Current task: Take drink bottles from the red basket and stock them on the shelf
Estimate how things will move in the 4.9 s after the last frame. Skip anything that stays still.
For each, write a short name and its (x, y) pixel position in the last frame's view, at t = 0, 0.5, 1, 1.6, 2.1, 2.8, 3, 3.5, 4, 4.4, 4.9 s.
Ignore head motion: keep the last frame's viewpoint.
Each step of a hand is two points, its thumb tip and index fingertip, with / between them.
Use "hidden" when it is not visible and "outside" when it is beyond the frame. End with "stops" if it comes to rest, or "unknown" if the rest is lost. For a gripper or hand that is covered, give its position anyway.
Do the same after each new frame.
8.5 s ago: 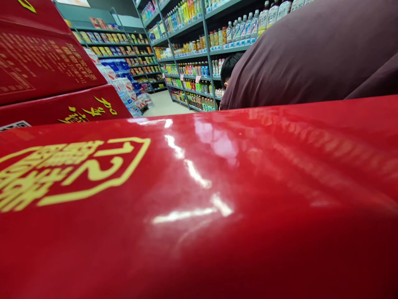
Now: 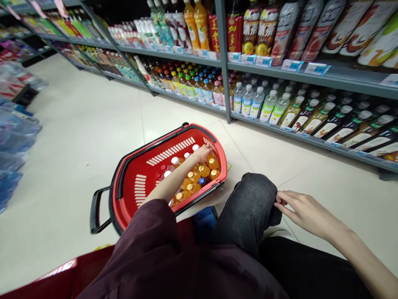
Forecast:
orange soda bottle with yellow cap: hidden (204, 144) (265, 146) outside outside outside outside outside outside outside outside
left hand: (204, 160)/(209, 154) (201, 134)/(200, 134) unknown
right hand: (275, 202)/(278, 208) (274, 196)/(275, 193) (307, 189)/(334, 142) (389, 194)/(393, 175) outside/(387, 194) outside outside (381, 191)/outside outside/(397, 199) outside outside/(389, 198)

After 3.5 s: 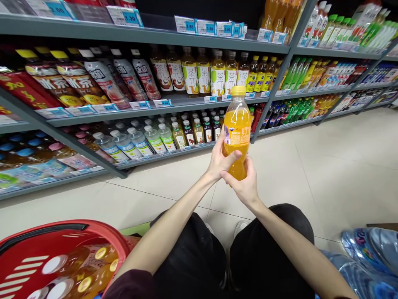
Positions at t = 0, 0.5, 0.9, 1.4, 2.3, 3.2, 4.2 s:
orange soda bottle with yellow cap: (237, 135) (236, 142) (239, 141) (239, 147) (237, 149) (233, 160) (231, 184)
left hand: (238, 152)/(230, 124) (226, 139)/(225, 120) (242, 150)/(231, 119) (238, 156)/(225, 127) (247, 161)/(224, 128) (224, 134)/(240, 141) (214, 132)/(220, 140)
right hand: (221, 174)/(234, 158) (234, 168)/(230, 172) (235, 168)/(230, 169) (234, 173)/(227, 174) (228, 175)/(232, 176) (217, 181)/(223, 177) (247, 178)/(214, 197)

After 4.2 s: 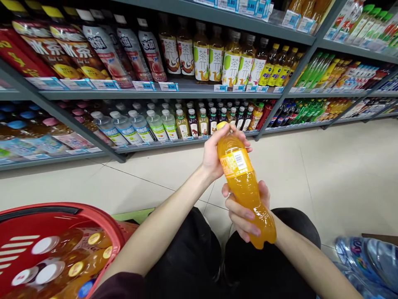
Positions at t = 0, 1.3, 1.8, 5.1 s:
orange soda bottle with yellow cap: (243, 183) (230, 178) (230, 167) outside
left hand: (230, 121)/(234, 132) (228, 122)/(244, 124) (230, 122)/(233, 125) unknown
right hand: (260, 178)/(221, 194) (219, 197)/(220, 187) (221, 182)/(228, 166) outside

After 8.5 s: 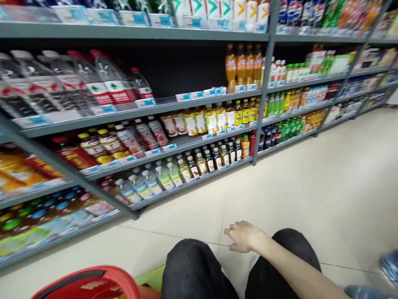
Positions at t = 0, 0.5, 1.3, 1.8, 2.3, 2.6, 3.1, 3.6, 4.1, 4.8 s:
pink and white peach drink bottle: hidden hidden (254, 175) (228, 177) (234, 178) (238, 182) (239, 182) (240, 184) (240, 185) (253, 181)
right hand: (231, 252)/(228, 236) (214, 242)/(217, 191) (251, 184)/(250, 181) (233, 184)/(232, 179) (239, 188)/(237, 182) (247, 181)/(235, 183) (246, 179)/(234, 186) (245, 181)/(235, 185) (245, 181)/(234, 185) (263, 172)/(247, 176)

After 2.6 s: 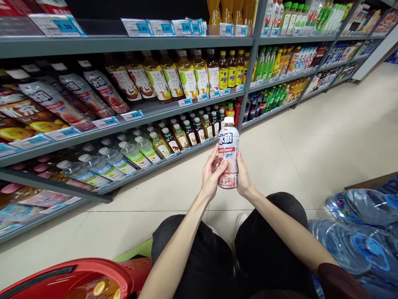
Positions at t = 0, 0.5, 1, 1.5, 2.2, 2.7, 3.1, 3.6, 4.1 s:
pink and white peach drink bottle: (228, 154) (229, 153) (232, 156) (231, 156) (246, 151) (247, 158) (261, 161) stops
left hand: (227, 161)/(219, 145) (228, 166)/(219, 147) (230, 166)/(222, 148) (225, 160)/(223, 150) (245, 169)/(242, 163) (251, 187)/(237, 165) (256, 192)/(251, 168) (251, 187)/(261, 186) (257, 191)/(270, 195)
right hand: (239, 151)/(224, 155) (239, 149)/(224, 158) (238, 151)/(224, 157) (238, 152)/(224, 157) (260, 140)/(238, 146) (248, 148)/(244, 147) (279, 143)/(257, 136) (285, 136)/(254, 133) (273, 135)/(257, 134)

